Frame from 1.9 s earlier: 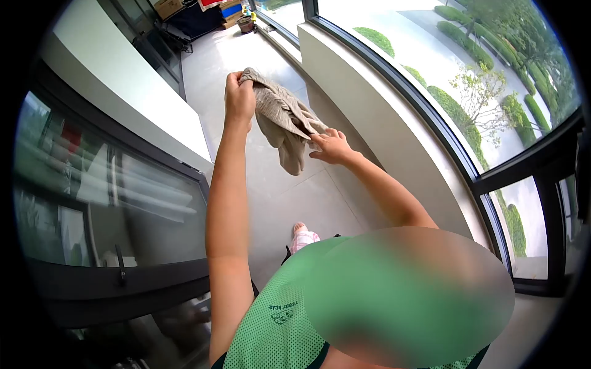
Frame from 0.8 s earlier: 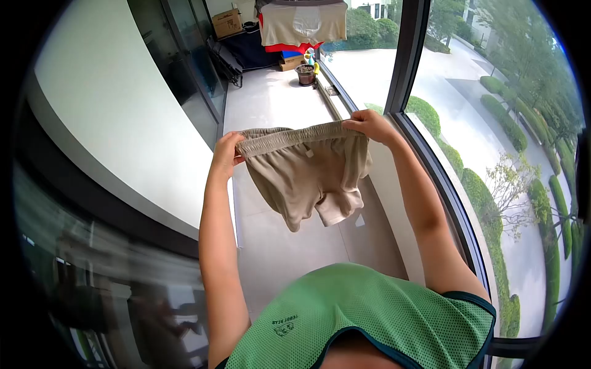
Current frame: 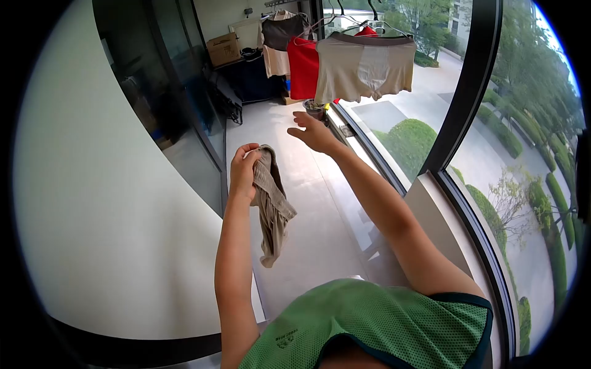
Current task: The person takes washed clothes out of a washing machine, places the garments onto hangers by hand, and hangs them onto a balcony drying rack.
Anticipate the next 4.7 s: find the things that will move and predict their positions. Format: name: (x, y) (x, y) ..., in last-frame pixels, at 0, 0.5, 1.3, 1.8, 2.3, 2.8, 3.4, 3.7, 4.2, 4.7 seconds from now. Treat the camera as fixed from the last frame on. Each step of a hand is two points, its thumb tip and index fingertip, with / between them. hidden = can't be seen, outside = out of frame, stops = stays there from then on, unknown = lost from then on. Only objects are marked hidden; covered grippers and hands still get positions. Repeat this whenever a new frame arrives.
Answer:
beige elastic-waist shorts: (272, 203) (258, 129) (255, 96) (244, 101) (216, 113) (217, 104) (252, 77) (265, 75) (277, 74) (295, 65)
silver metal hanger: (332, 23) (332, 23) (312, 32) (240, 51) (248, 79) (241, 72) (273, 47) (285, 43) (289, 53) (301, 47)
left hand: (258, 152)/(257, 146) (235, 89)/(235, 86) (243, 60)/(245, 58) (228, 67)/(230, 66) (202, 77)/(205, 78) (216, 74)/(214, 76) (253, 54)/(249, 56) (263, 47)/(263, 49) (268, 52)/(270, 55) (288, 48)/(289, 49)
right hand: (288, 132)/(295, 115) (298, 31)/(321, 32) (303, 35)/(307, 32) (250, 69)/(251, 67) (257, 72)/(261, 73) (247, 68)/(251, 68) (266, 71)/(267, 69) (272, 85)/(276, 82) (302, 67)/(305, 69) (312, 55)/(313, 53)

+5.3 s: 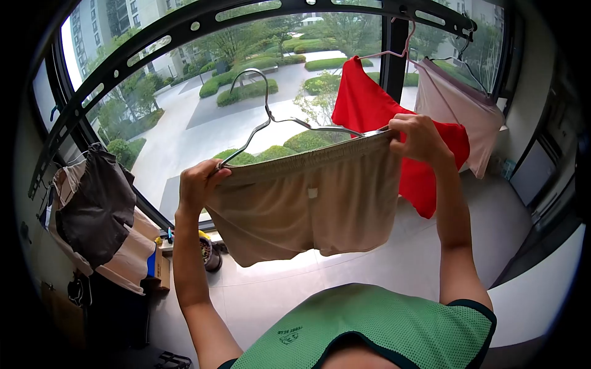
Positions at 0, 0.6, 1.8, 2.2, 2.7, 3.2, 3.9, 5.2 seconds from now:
beige elastic-waist shorts: (307, 201) (296, 209) (287, 143) (321, 147) (336, 169) hidden hidden hidden
silver metal hanger: (288, 137) (297, 142) (281, 70) (293, 68) (293, 68) hidden hidden hidden
left hand: (228, 171)/(222, 164) (241, 149)/(233, 145) (318, 184)/(308, 162) (377, 226)/(379, 208) (462, 239)/(460, 235) (508, 217)/(510, 219) (530, 184)/(529, 187) (544, 148)/(543, 148)
right hand: (399, 138)/(400, 131) (372, 168)/(373, 160) (327, 125)/(339, 101) (368, 172)/(388, 148) (466, 218)/(462, 217) (511, 215)/(511, 216) (540, 194)/(538, 195) (552, 158)/(551, 158)

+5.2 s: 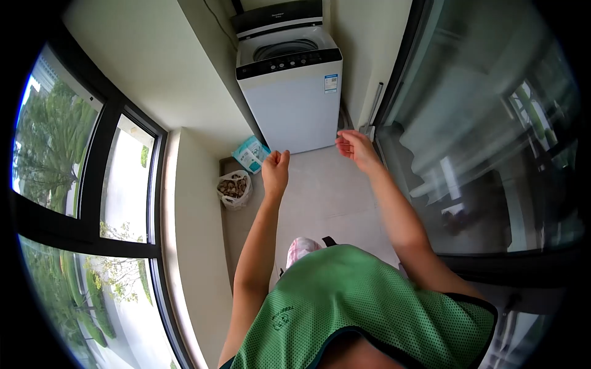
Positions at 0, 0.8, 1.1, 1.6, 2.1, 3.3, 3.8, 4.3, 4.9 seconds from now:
black shorts: hidden hidden hidden (285, 100) (285, 106) (267, 9) outside (194, 72) (181, 235)
left hand: (286, 152)/(280, 164) (263, 44)/(264, 45) (264, 54)/(263, 53) (259, 58)/(258, 57) (260, 57)/(258, 56) (253, 18)/(251, 19) (234, 3)/(233, 6) (150, 69)/(155, 68) (172, 279)/(171, 284)
right hand: (344, 133)/(340, 135) (295, 38)/(294, 41) (293, 60)/(294, 62) (291, 98)/(291, 98) (275, 104)/(278, 106) outside outside (186, 28)/(182, 30) (151, 196)/(147, 198)

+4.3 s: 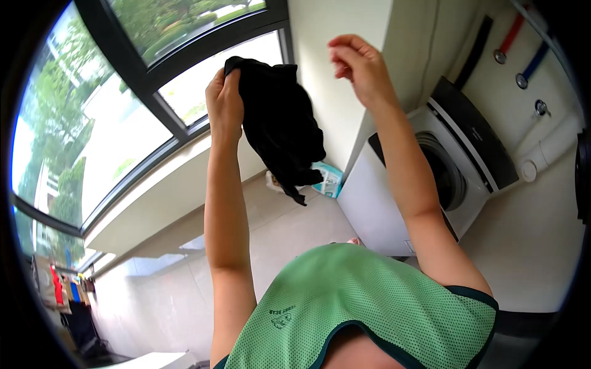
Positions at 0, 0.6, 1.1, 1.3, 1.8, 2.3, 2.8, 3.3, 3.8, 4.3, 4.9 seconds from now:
black shorts: (279, 120) (144, 209) (152, 230) (166, 229) (277, 187) (404, 162) (402, 159) (391, 141) (396, 131) (361, 155) (367, 155)
left hand: (231, 67)/(245, 67) (119, 215)/(120, 212) (128, 218)/(131, 215) (137, 208)/(146, 206) (238, 160)/(251, 162) (380, 122)/(387, 122) (427, 134)/(426, 134) (372, 108)/(376, 110) (399, 121)/(391, 122) (334, 176)/(322, 175) (343, 130)/(345, 131)
right hand: (336, 49)/(328, 46) (146, 174)/(146, 168) (111, 189)/(115, 190) (157, 211)/(162, 209) (315, 177)/(316, 178) (410, 153)/(407, 149) (383, 156)/(377, 152) (402, 151)/(394, 146) (397, 130)/(393, 120) (383, 126)/(380, 110) (373, 150)/(367, 129)

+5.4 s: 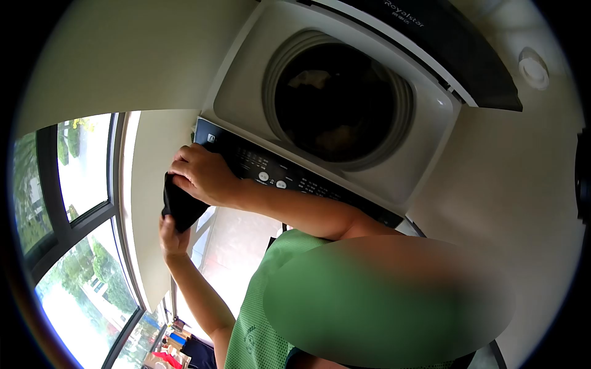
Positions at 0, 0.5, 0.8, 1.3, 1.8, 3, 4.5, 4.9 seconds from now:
black shorts: (185, 203) (170, 235) (164, 281) (179, 342) (182, 350) (191, 360) outside outside
left hand: (168, 218)/(178, 196) (136, 266)/(141, 236) (144, 297)/(144, 289) (158, 353)/(155, 349) (176, 358)/(175, 358) outside outside outside
right hand: (175, 179)/(173, 170) (177, 218)/(165, 208) (140, 268)/(139, 262) (162, 333)/(155, 331) (170, 356)/(169, 353) (175, 361)/(173, 359) outside outside

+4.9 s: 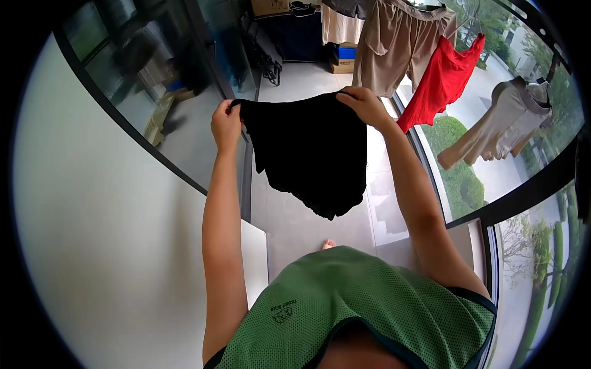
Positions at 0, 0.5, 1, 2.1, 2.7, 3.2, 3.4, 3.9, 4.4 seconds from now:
black shorts: (309, 149) (289, 59) (289, 38) (283, 6) outside outside outside outside outside
left hand: (240, 107)/(241, 109) (245, 40)/(250, 37) (254, 31)/(257, 29) outside outside outside outside outside outside
right hand: (340, 96)/(340, 97) (324, 29)/(324, 29) (313, 18)/(313, 19) (297, 1)/(296, 3) outside outside outside outside outside

